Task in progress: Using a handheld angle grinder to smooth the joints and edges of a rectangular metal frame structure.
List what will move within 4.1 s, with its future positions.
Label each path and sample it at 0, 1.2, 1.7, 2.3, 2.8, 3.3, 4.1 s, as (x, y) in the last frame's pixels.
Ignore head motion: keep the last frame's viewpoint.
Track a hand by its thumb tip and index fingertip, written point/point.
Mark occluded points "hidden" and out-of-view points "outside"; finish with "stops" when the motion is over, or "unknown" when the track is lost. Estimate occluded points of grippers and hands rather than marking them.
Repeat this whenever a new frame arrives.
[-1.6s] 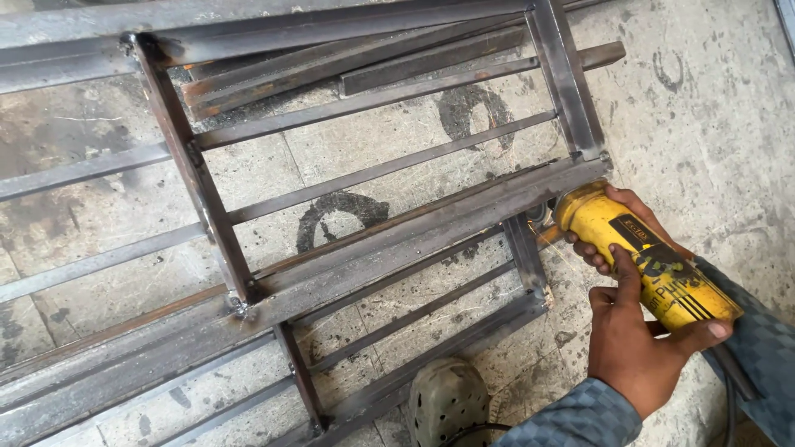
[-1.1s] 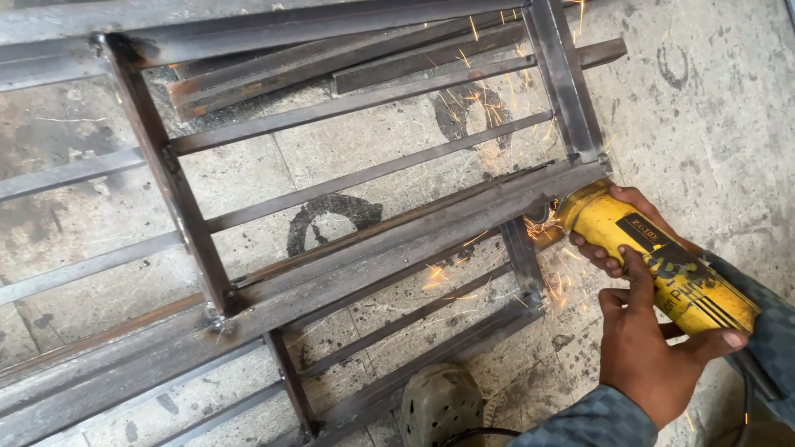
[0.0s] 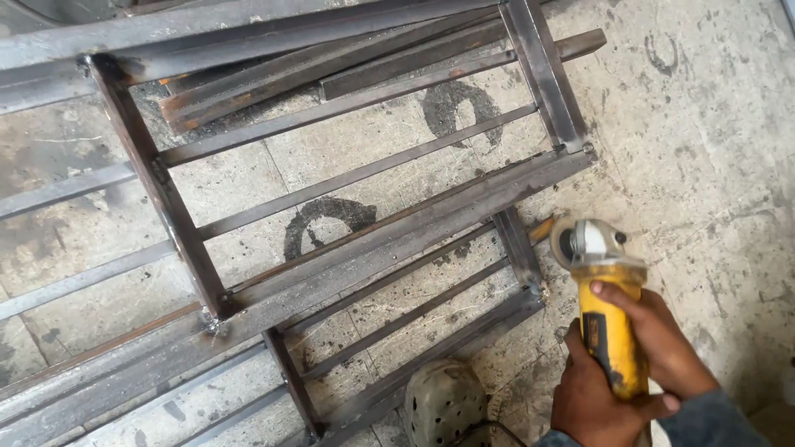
yellow angle grinder: (609, 310) (744, 287) (724, 254) (711, 236) (703, 227) (711, 229) (703, 226)
left hand: (676, 405)/(579, 321) outside/(761, 302) outside/(697, 270) outside/(679, 249) outside/(682, 247) outside/(671, 239) (788, 332)/(652, 235)
right hand: (598, 286)/(591, 293) (693, 227)/(670, 234) (690, 208)/(669, 217) (669, 200)/(654, 200) (659, 195)/(644, 195) (667, 194)/(650, 191) (661, 194)/(648, 191)

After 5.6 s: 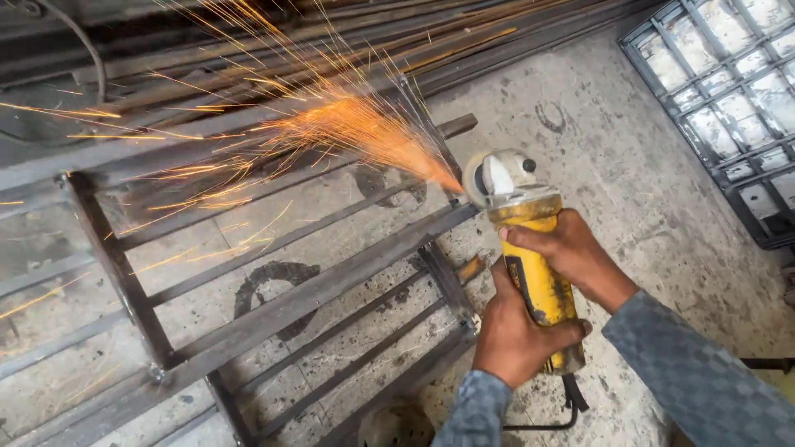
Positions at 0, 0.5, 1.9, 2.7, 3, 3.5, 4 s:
yellow angle grinder: (534, 258) (531, 253) (530, 250) (556, 281) (565, 279) (575, 299) (583, 307)
left hand: (588, 325)/(519, 268) (583, 320)/(510, 266) (577, 320)/(514, 263) (620, 345)/(570, 298) (626, 342)/(564, 293) (643, 361)/(615, 317) (655, 374)/(620, 318)
right hand: (508, 237)/(507, 233) (502, 233)/(505, 228) (505, 230)/(505, 226) (514, 241)/(520, 248) (523, 236)/(528, 248) (528, 247)/(529, 255) (538, 248)/(542, 262)

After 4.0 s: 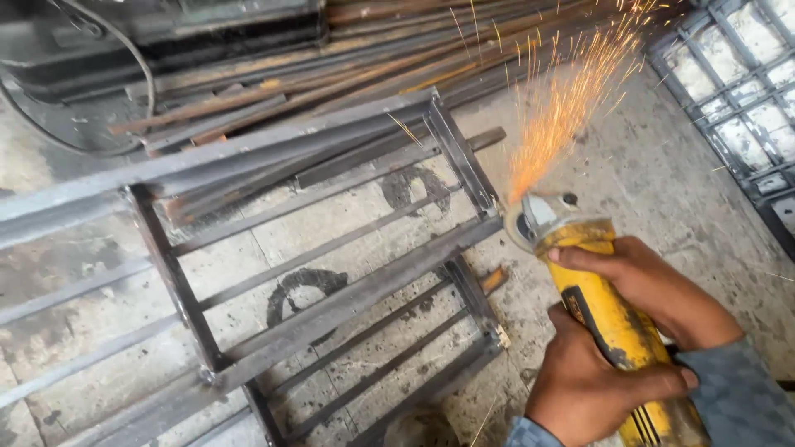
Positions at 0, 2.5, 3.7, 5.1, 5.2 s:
yellow angle grinder: (605, 313) (406, 277) (357, 167) (445, 262) (498, 209)
left hand: (688, 383)/(646, 324) (476, 386)/(407, 355) (415, 187)/(376, 206) (524, 398)/(386, 264) (459, 333)/(371, 253)
right hand: (553, 253)/(559, 269) (441, 252)/(363, 245) (546, 59)/(430, 126) (410, 214)/(439, 208) (453, 184)/(465, 188)

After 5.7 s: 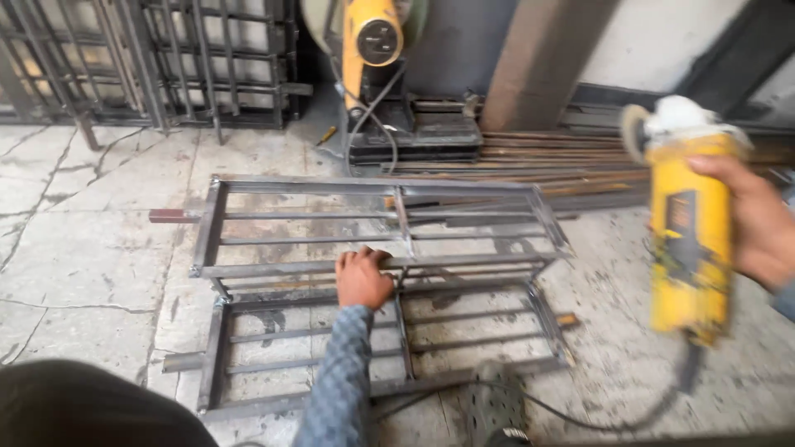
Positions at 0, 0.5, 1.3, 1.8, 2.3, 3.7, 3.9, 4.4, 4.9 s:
yellow angle grinder: (687, 223) (674, 240) (736, 260) (671, 284) (657, 276) (650, 279) (648, 276) (651, 280) (656, 271)
rectangular steel frame with bars: (402, 223) (400, 233) (421, 251) (468, 250) stops
left hand: (385, 273)/(385, 257) (394, 265)/(383, 273) (521, 287)/(522, 278) (705, 298)/(681, 300) (689, 298)/(649, 284) (673, 294)/(663, 292) (664, 286)/(657, 284) (670, 296)/(646, 288) (677, 290)/(637, 269)
right hand: (693, 163)/(657, 183) (672, 183)/(647, 207) (745, 210)/(718, 222) (647, 246)/(645, 262) (635, 249)/(632, 260) (627, 246)/(626, 263) (623, 243)/(622, 260) (628, 250)/(626, 262) (639, 243)/(638, 255)

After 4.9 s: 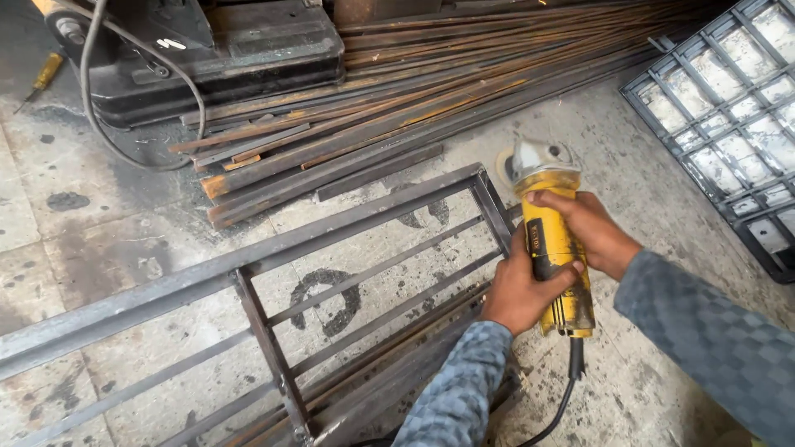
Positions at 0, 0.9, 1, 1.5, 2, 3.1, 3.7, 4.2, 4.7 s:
yellow angle grinder: (553, 236) (550, 225) (551, 225) (550, 223) (548, 225) (552, 227) (548, 220) stops
left hand: (580, 272)/(532, 232) (579, 252)/(539, 228) (578, 250)/(538, 227) (579, 249)/(535, 228) (575, 252)/(539, 231) (576, 252)/(543, 234) (573, 244)/(534, 222) stops
right hand: (533, 198)/(531, 207) (522, 203)/(520, 193) (521, 203)/(521, 194) (522, 202)/(520, 196) (520, 207)/(519, 202) (522, 201)/(522, 198) (519, 199)/(519, 191) stops

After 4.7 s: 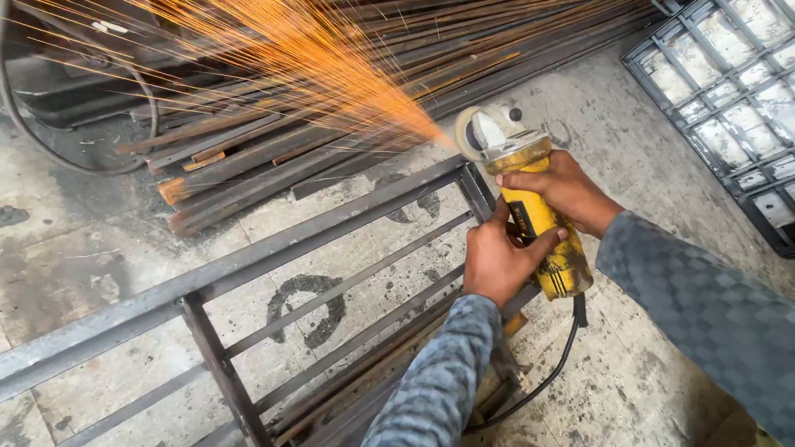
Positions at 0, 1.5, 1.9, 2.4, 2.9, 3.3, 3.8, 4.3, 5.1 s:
yellow angle grinder: (534, 205) (538, 208) (535, 202) (536, 201) (545, 210) (574, 237) (582, 232) (570, 229) (571, 227)
left hand: (562, 235)/(522, 213) (563, 240)/(528, 222) (563, 236)/(528, 216) (562, 235)/(526, 215) (573, 246)/(537, 230) (584, 280)/(552, 256) (587, 279)/(562, 249) (586, 279)/(558, 258) (587, 279)/(558, 255)
right hand: (504, 181)/(503, 171) (511, 186)/(509, 179) (506, 181)/(506, 172) (507, 180)/(507, 171) (515, 186)/(513, 178) (535, 207)/(535, 206) (535, 209)/(531, 201) (533, 215)/(524, 201) (536, 207)/(531, 202)

